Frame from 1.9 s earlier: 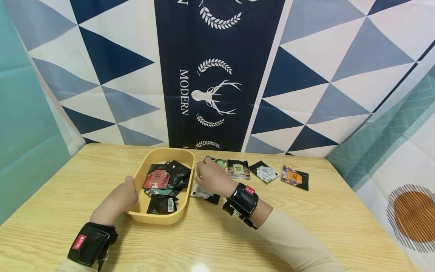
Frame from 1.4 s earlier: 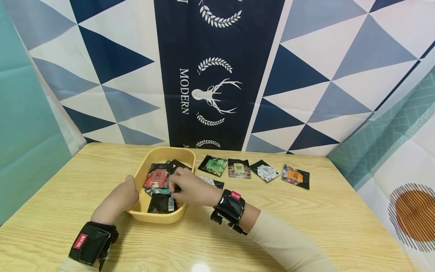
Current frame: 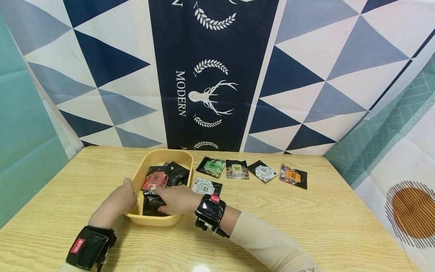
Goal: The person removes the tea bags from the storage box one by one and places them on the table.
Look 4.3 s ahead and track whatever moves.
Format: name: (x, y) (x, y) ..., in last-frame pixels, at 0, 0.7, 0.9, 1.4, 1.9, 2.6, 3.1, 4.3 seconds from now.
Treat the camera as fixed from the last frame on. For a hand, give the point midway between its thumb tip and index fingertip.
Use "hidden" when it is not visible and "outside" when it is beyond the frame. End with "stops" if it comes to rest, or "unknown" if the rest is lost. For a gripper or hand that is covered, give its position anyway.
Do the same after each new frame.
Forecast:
teal and black tea bag: (154, 205) (154, 202) (153, 200) (159, 197) (196, 177) (235, 181) (237, 186) (233, 192)
right hand: (164, 204) (164, 198) (164, 196) (173, 196) (208, 178) (245, 181) (249, 185) (243, 196)

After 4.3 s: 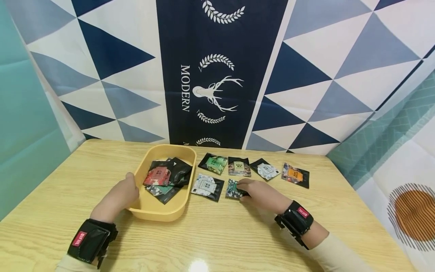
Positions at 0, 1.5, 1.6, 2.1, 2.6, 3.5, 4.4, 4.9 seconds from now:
red and black tea bag: (158, 175) (158, 175) (158, 175) (157, 175) (156, 178) (157, 181) (161, 174) (166, 163)
right hand: (245, 194) (183, 187) (179, 188) (171, 180) (169, 183) (167, 179) (170, 170) (175, 162)

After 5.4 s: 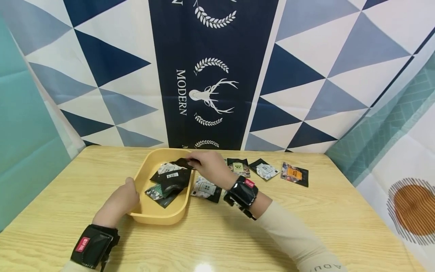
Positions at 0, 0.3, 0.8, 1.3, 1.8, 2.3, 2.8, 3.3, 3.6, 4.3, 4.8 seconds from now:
red and black tea bag: (184, 163) (206, 169) (229, 172) (263, 179) (269, 184) (265, 188) (263, 192) (261, 193) (266, 198) stops
beige and black tea bag: (175, 181) (175, 181) (175, 181) (175, 181) (175, 181) (175, 181) (175, 181) (175, 181) (175, 181) (175, 181) (164, 182)
right hand: (194, 161) (215, 167) (239, 173) (274, 180) (281, 185) (277, 192) (275, 199) (273, 199) (258, 190) (181, 196) (173, 188)

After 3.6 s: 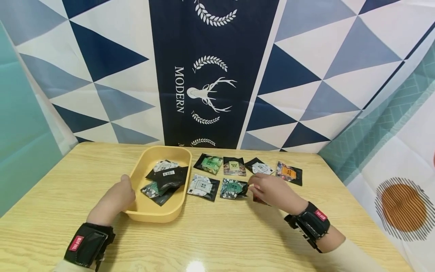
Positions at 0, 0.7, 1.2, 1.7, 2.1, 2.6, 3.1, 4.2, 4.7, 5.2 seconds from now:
beige and black tea bag: (171, 178) (171, 178) (166, 179) (166, 177) (165, 180) (161, 180) (159, 179) (186, 180) (215, 174) (256, 176)
right hand: (255, 188) (178, 194) (170, 186) (168, 187) (169, 183) (167, 185) (167, 185) (189, 174) (221, 170) (263, 168)

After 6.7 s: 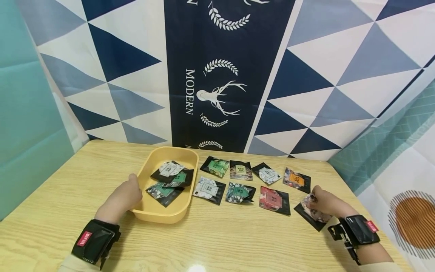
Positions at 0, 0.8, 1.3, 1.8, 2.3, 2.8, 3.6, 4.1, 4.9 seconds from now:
white and black tea bag: (169, 170) (169, 170) (169, 170) (169, 170) (169, 170) (164, 172) (163, 175) (161, 180) (160, 174)
right hand: (317, 201) (319, 204) (296, 188) (228, 177) (193, 175) (174, 174) (170, 178) (171, 183) (172, 175)

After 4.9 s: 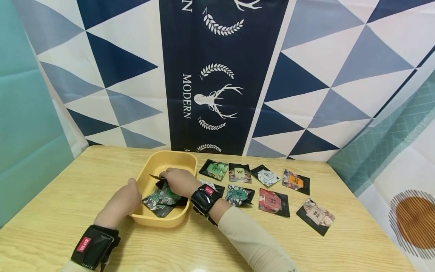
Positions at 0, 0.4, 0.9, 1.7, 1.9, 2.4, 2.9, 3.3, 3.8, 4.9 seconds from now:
white and black tea bag: (159, 178) (163, 172) (181, 164) (213, 186) (214, 205) (200, 222) (201, 226) (202, 230) stops
right hand: (170, 179) (171, 173) (188, 161) (223, 188) (221, 205) (211, 219) (212, 222) (210, 237) (209, 234) (173, 199)

